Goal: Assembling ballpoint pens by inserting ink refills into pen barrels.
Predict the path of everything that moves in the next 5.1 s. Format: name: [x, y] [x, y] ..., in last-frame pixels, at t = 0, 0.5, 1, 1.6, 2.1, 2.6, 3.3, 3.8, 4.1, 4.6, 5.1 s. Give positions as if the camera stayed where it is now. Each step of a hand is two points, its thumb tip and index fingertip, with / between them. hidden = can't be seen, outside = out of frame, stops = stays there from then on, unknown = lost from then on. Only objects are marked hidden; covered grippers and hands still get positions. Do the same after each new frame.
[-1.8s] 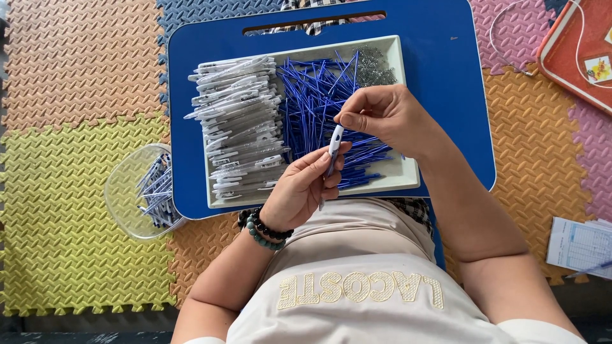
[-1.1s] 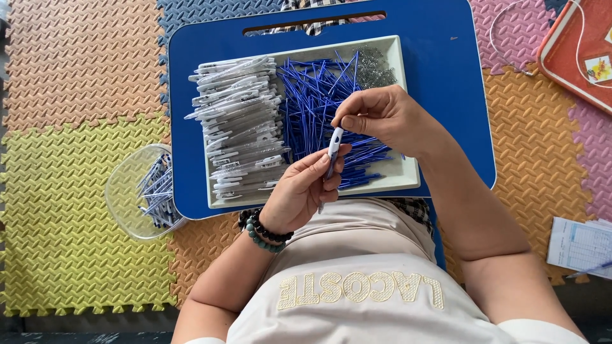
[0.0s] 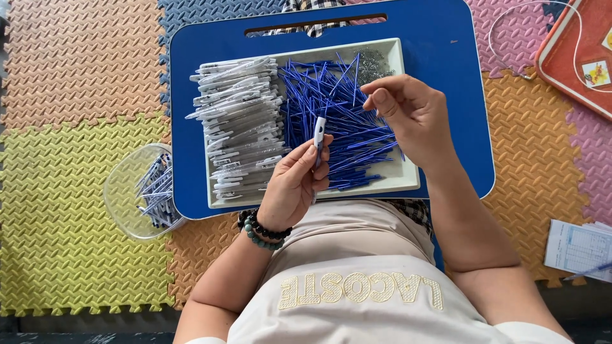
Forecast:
white pen barrel: [318, 149] [323, 158] [147, 138] hidden hidden hidden hidden hidden hidden hidden hidden
white pen barrel: hidden hidden hidden hidden hidden [252, 162] [330, 161] [329, 161] [325, 158] [327, 158] [331, 161]
thin blue ink refill: hidden hidden hidden hidden hidden hidden hidden hidden [353, 133] [375, 119] [369, 137]
left hand: [312, 149]/[330, 134] [319, 151]/[335, 136] [150, 147]/[146, 136] [185, 150]/[179, 140] [262, 167]/[262, 158] [259, 157]/[263, 147] [328, 168]/[333, 152] [325, 167]/[330, 150] [321, 166]/[325, 148] [324, 167]/[327, 148] [326, 166]/[330, 149]
right hand: [375, 94]/[366, 90] [336, 124]/[333, 124] [383, 89]/[382, 86] [388, 114]/[389, 114] [391, 114]/[391, 114] [393, 104]/[388, 100] [340, 143]/[339, 136] [350, 124]/[350, 121] [378, 126]/[376, 122] [412, 104]/[410, 107] [403, 116]/[404, 118]

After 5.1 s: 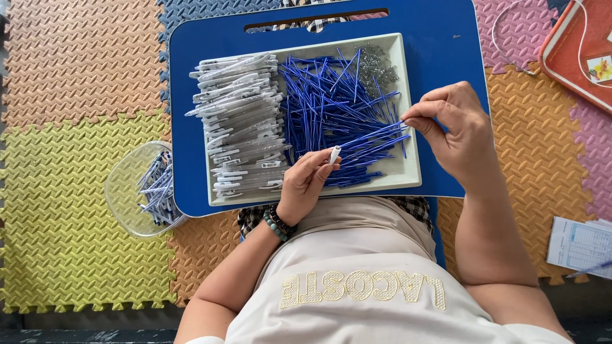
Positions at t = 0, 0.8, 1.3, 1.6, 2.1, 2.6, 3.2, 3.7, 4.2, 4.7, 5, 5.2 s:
white pen barrel: [333, 159] [316, 159] [320, 159] [319, 159] [320, 158] [321, 153] [328, 157] [333, 156] [329, 157] stops
thick dark blue plastic rod: hidden hidden hidden hidden [336, 139] [340, 136] [345, 130] [342, 130] [343, 129] [343, 127] [340, 121] [339, 117]
left hand: [328, 164]/[332, 147] [316, 164]/[318, 148] [320, 166]/[320, 149] [320, 168]/[318, 151] [320, 166]/[318, 148] [320, 162]/[320, 146] [324, 165]/[326, 147] stops
right hand: [406, 114]/[407, 117] [351, 132]/[352, 132] [348, 140]/[353, 138] [354, 140]/[347, 125] [352, 147]/[348, 135] [354, 134]/[353, 125] [357, 126]/[352, 111] [346, 134]/[341, 117] [342, 135]/[338, 114] [343, 132]/[342, 110] [340, 121]/[337, 99] [338, 120]/[338, 97]

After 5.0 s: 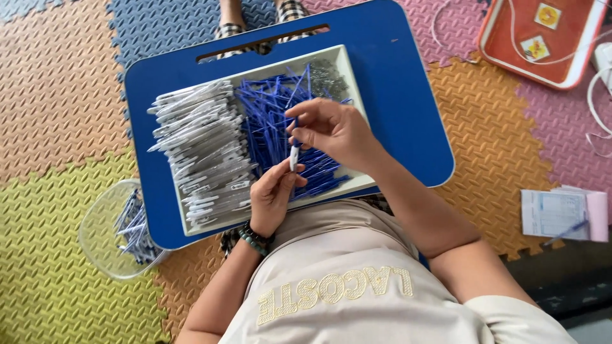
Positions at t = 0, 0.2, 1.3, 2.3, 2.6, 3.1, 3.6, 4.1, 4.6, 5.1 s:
white pen barrel: [293, 164] [294, 166] [292, 166] [290, 165] [285, 166] [289, 168] [289, 169] [280, 158] [280, 162] [242, 117]
thick dark blue plastic rod: [296, 132] [296, 128] [294, 134] [287, 134] [274, 143] [284, 139] [292, 133] [281, 116] [280, 103] [288, 69]
left hand: [291, 175]/[292, 157] [292, 177]/[292, 158] [290, 176]/[291, 157] [289, 173]/[288, 153] [286, 174]/[286, 156] [288, 176]/[287, 158] [286, 177]/[290, 159] [280, 168]/[280, 146] [283, 168]/[281, 143] [245, 119]/[240, 106]
right hand: [297, 132]/[291, 111] [296, 131]/[292, 110] [295, 121]/[294, 119] [288, 126]/[280, 119] [276, 139]/[269, 129] [287, 132]/[281, 124] [293, 125]/[293, 120] [279, 113]/[279, 99] [278, 95]/[275, 86] [302, 64]/[297, 46]

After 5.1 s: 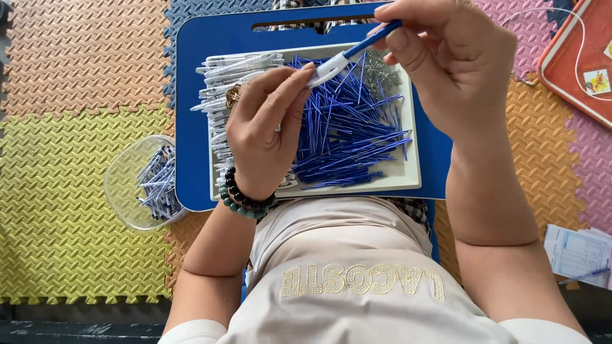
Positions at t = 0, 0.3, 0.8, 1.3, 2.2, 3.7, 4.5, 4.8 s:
white pen barrel: [308, 84] [309, 97] [321, 118] [328, 127] [329, 138] [328, 152] stops
thick dark blue plastic rod: [371, 39] [358, 57] [353, 80] [354, 90] [351, 99] [350, 115] [360, 105] [353, 114]
left hand: [308, 88]/[311, 71] [308, 103]/[311, 84] [317, 130]/[326, 112] [326, 135]/[334, 114] [329, 142]/[336, 127] [326, 153]/[334, 138] stops
right hand: [386, 36]/[389, 14] [366, 52]/[365, 41] [359, 74]/[365, 72] [350, 87]/[352, 87] [351, 100]/[358, 98] [354, 104]/[356, 115] [374, 78]/[369, 88] [354, 96]/[362, 108]

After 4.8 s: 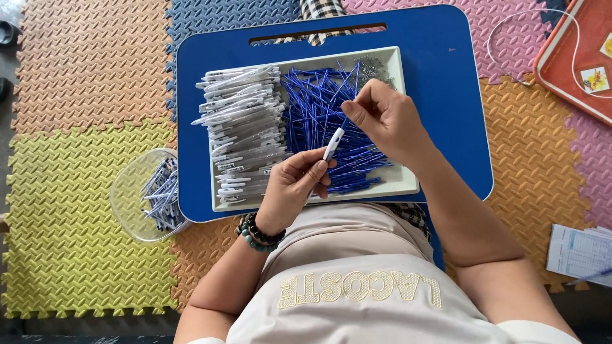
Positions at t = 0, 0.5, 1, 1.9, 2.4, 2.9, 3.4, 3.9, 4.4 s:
white pen barrel: [324, 161] [324, 162] [303, 154] [312, 148] [320, 149] [318, 151] [315, 153] [310, 148] [193, 126]
left hand: [323, 164]/[328, 148] [322, 165]/[328, 149] [298, 146]/[307, 126] [304, 139]/[318, 123] [317, 142]/[330, 130] [315, 143]/[329, 129] [311, 144]/[327, 132] [305, 142]/[320, 127] [195, 128]/[196, 113]
right hand: [346, 103]/[355, 115] [341, 119]/[343, 129] [371, 85]/[372, 83] [335, 100]/[325, 84] [340, 114]/[329, 96] [341, 111]/[320, 109] [355, 105]/[337, 95] [347, 110]/[338, 75] [368, 105]/[365, 103]

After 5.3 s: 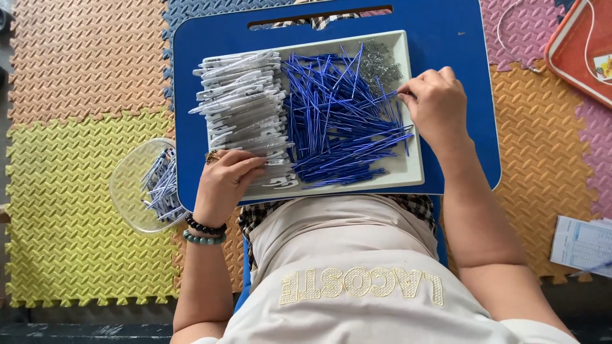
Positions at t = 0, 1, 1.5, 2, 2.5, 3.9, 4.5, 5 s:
white pen barrel: [251, 162] [295, 131] [293, 129] [305, 157] [310, 158] [316, 163] [318, 163] [302, 155]
thin blue ink refill: hidden hidden hidden hidden hidden [348, 94] [324, 148] [305, 166]
small metal spring: hidden [388, 75] [346, 104] [327, 137] hidden hidden hidden hidden
left hand: [260, 172]/[265, 161] [272, 138]/[265, 127] [267, 134]/[260, 126] [315, 151]/[313, 134] [318, 155]/[324, 141] [316, 161]/[324, 138] [316, 163]/[324, 139] [295, 149]/[289, 117]
right hand: [403, 92]/[403, 91] [387, 72]/[395, 66] [348, 107]/[352, 103] [336, 135]/[335, 134] [335, 135]/[330, 143] [354, 88]/[369, 53] [345, 107]/[340, 98] [326, 147]/[325, 128]

